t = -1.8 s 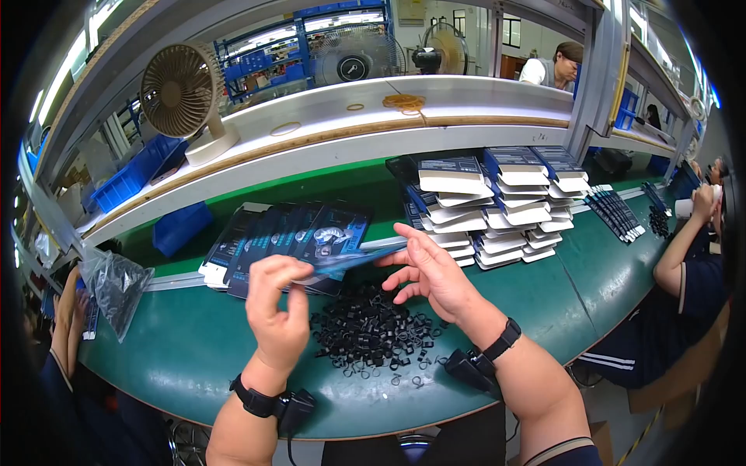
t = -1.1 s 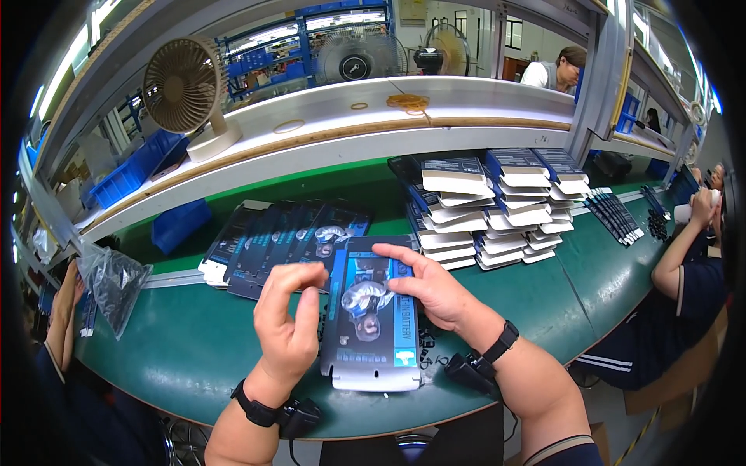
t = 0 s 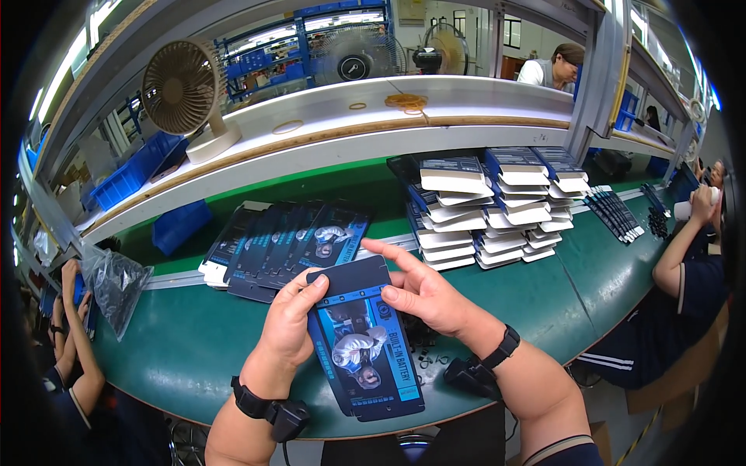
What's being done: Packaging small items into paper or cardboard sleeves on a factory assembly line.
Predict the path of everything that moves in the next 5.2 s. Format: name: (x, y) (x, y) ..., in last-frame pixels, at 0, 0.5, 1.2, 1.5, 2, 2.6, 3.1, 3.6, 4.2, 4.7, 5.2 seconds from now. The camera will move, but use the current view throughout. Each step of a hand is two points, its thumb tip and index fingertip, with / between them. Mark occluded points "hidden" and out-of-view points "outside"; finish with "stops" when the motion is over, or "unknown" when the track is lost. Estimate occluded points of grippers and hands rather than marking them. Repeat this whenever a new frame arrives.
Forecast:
dark blue printed cardboard box: (365, 340) (363, 346) (380, 312) (374, 319) (354, 290) (326, 328) (350, 351) (354, 347) (358, 343) (355, 340) (306, 324)
left hand: (323, 275)/(335, 276) (325, 278)/(345, 277) (364, 315)/(353, 272) (358, 324)/(359, 304) (322, 283)/(342, 278) (267, 263)/(292, 246) (306, 288)/(320, 274) (330, 297)/(343, 284) (336, 301)/(347, 289) (335, 303)/(353, 293) (291, 302)/(311, 289)
right hand: (381, 291)/(368, 241) (377, 296)/(361, 280) (415, 246)/(403, 234) (431, 227)/(396, 231) (398, 264)/(384, 254) (388, 270)/(372, 268) (396, 303)/(395, 290) (385, 300)/(391, 293) (386, 291)/(390, 282) (378, 285)/(374, 267) (393, 286)/(386, 265)

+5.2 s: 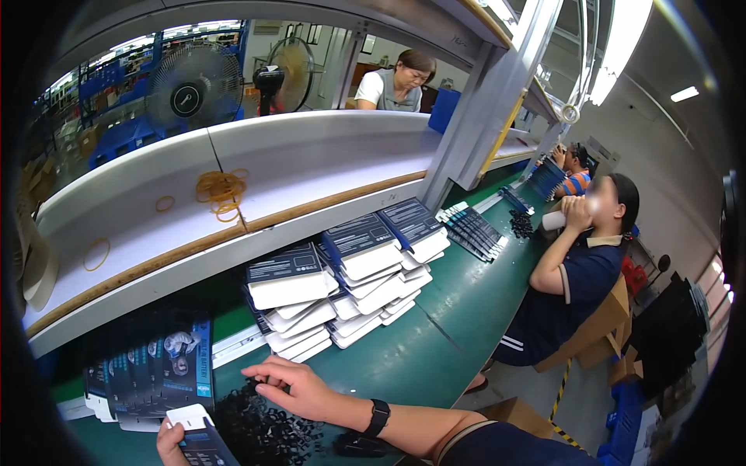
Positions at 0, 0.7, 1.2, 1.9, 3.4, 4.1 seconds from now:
dark blue printed cardboard box: (203, 443) (228, 465) (237, 463) (239, 450) (254, 400) (269, 394)
left hand: (180, 428)/(188, 405) (183, 426)/(195, 405) (188, 427)/(199, 408) (191, 416)/(200, 400) (180, 360)/(162, 330) (225, 371)/(213, 332)
right hand: (260, 389)/(245, 371) (254, 381)/(249, 373) (257, 387)/(249, 378) (254, 390)/(244, 382) (295, 362)/(293, 339) (250, 336)/(250, 320)

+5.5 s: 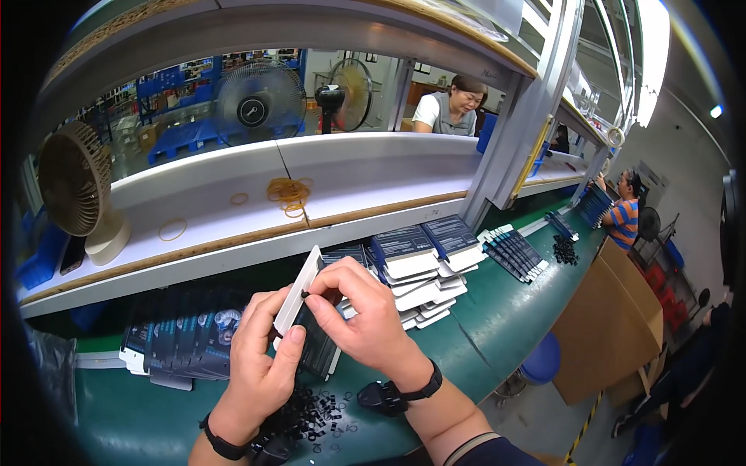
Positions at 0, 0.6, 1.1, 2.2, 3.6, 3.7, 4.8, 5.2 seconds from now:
dark blue printed cardboard box: (315, 332) (317, 332) (315, 335) (334, 383) (305, 387) (312, 386) (303, 363) (277, 364)
small black plastic hang hook: (304, 294) (311, 294) (314, 303) (314, 363) (261, 362) (265, 361) (290, 305) (243, 279)
left hand: (300, 330)/(294, 291) (305, 330)/(299, 290) (290, 341)/(303, 307) (309, 363)/(302, 345) (253, 330)/(267, 326) (255, 330)/(264, 319) (271, 383)/(255, 317) (270, 424)/(241, 334)
right hand: (313, 298)/(318, 292) (317, 297)/(325, 293) (320, 307)/(326, 300) (314, 328)/(310, 320) (292, 342)/(295, 318) (289, 343)/(295, 319) (348, 282)/(331, 255) (304, 328)/(309, 263)

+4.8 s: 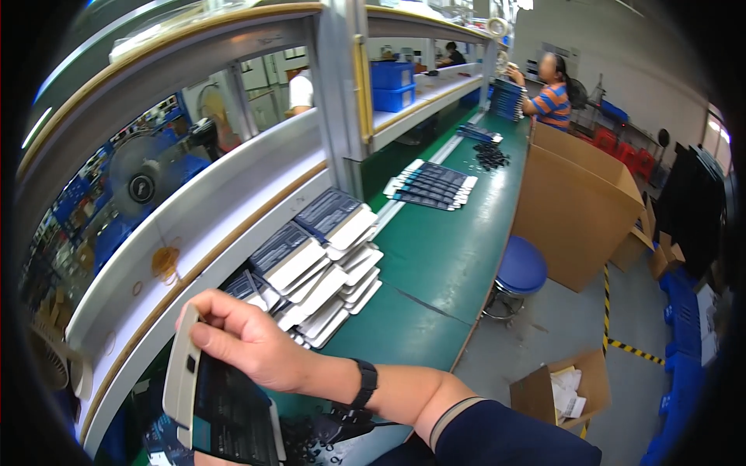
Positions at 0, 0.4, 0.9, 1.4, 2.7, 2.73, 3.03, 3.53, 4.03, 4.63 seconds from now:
dark blue printed cardboard box: (227, 408) (207, 416) (239, 424) (218, 410) (249, 321) (250, 323) (263, 328) (263, 350) (238, 392) (233, 402)
small black plastic hang hook: (191, 363) (149, 360) (210, 374) (191, 383) (225, 276) (224, 282) (225, 288) (229, 299) (182, 330) (175, 343)
left hand: (228, 431)/(195, 380) (242, 465)/(195, 398) outside/(231, 381) outside/(227, 395) (219, 387)/(145, 352) (215, 387)/(125, 355) (209, 404)/(139, 373) (210, 415)/(182, 403) (189, 415)/(166, 397) (190, 407)/(172, 389)
right hand: (194, 333)/(176, 314) (193, 383)/(155, 334) (206, 396)/(205, 350) (216, 393)/(193, 316) (301, 250)/(269, 245) (302, 249)/(272, 245) (312, 254)/(281, 248) (297, 275)/(272, 251) (252, 328)/(237, 263) (235, 344)/(212, 287)

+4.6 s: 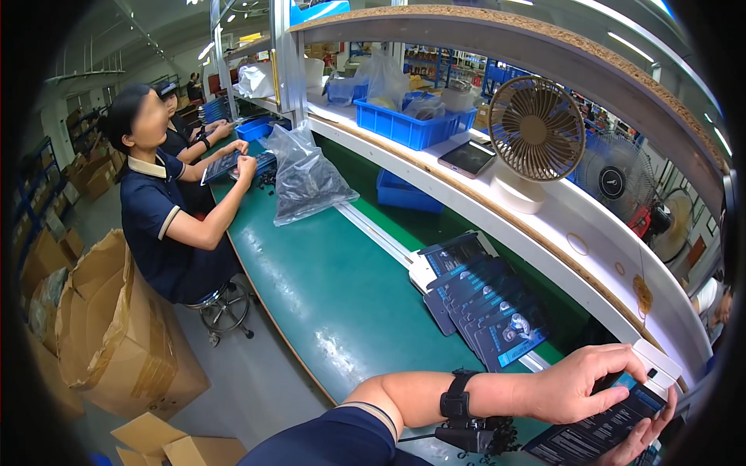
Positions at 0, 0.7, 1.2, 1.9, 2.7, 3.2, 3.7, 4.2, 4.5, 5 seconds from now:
dark blue printed cardboard box: (606, 422) (589, 436) (570, 446) (586, 426) (608, 382) (595, 386) (607, 365) (600, 368) (595, 365) (590, 361)
small black plastic hang hook: (652, 373) hidden hidden hidden (619, 388) (607, 399) (638, 382) hidden hidden hidden
left hand: (617, 397)/(632, 382) (627, 395)/(635, 383) (618, 415)/(636, 395) (584, 450)/(604, 431) (616, 382)/(606, 348) (604, 382)/(599, 365) (573, 418)/(630, 377) (564, 400)/(631, 377) (563, 402)/(628, 380) (557, 398)/(625, 369)
right hand: (650, 418)/(670, 384) (642, 425)/(659, 389) (635, 419)/(653, 382) (582, 429)/(591, 408) (596, 401)/(612, 381) (589, 399)/(602, 381) (628, 390)/(637, 378) (639, 384)/(634, 369) (634, 380)/(641, 361) (611, 388)/(638, 350)

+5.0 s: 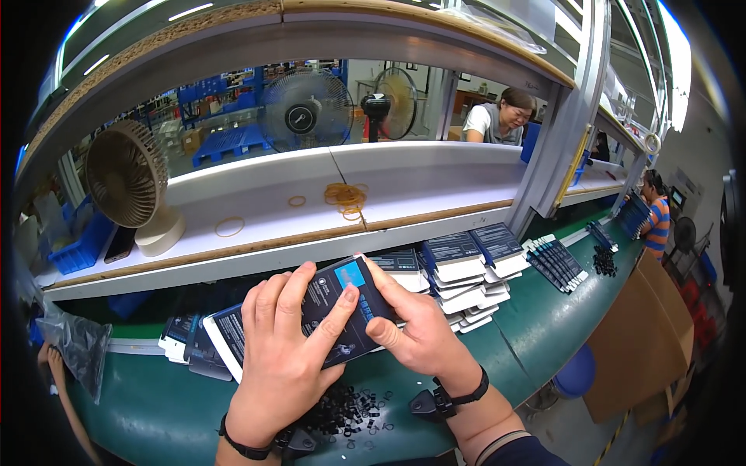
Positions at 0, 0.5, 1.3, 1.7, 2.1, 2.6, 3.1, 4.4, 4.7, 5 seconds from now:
dark blue printed cardboard box: (309, 320) (301, 315) (339, 330) (379, 336) (330, 327) (348, 319) (340, 288) hidden hidden hidden
left hand: (333, 362)/(356, 295) (337, 346)/(349, 288) (351, 354)/(311, 263) (339, 360)/(337, 289) (293, 324)/(311, 282) (316, 310)/(337, 284) (305, 282)/(320, 268) (342, 303)/(332, 266) (317, 318)/(293, 284) (314, 327)/(299, 297)
right hand: (361, 321)/(364, 258) (333, 356)/(359, 252) (381, 306)/(383, 238) (437, 278)/(439, 222) (450, 268)/(460, 213) (442, 274)/(448, 223) (435, 278)/(438, 230) (499, 249)/(484, 231) (423, 282)/(406, 272) (341, 347)/(327, 345)

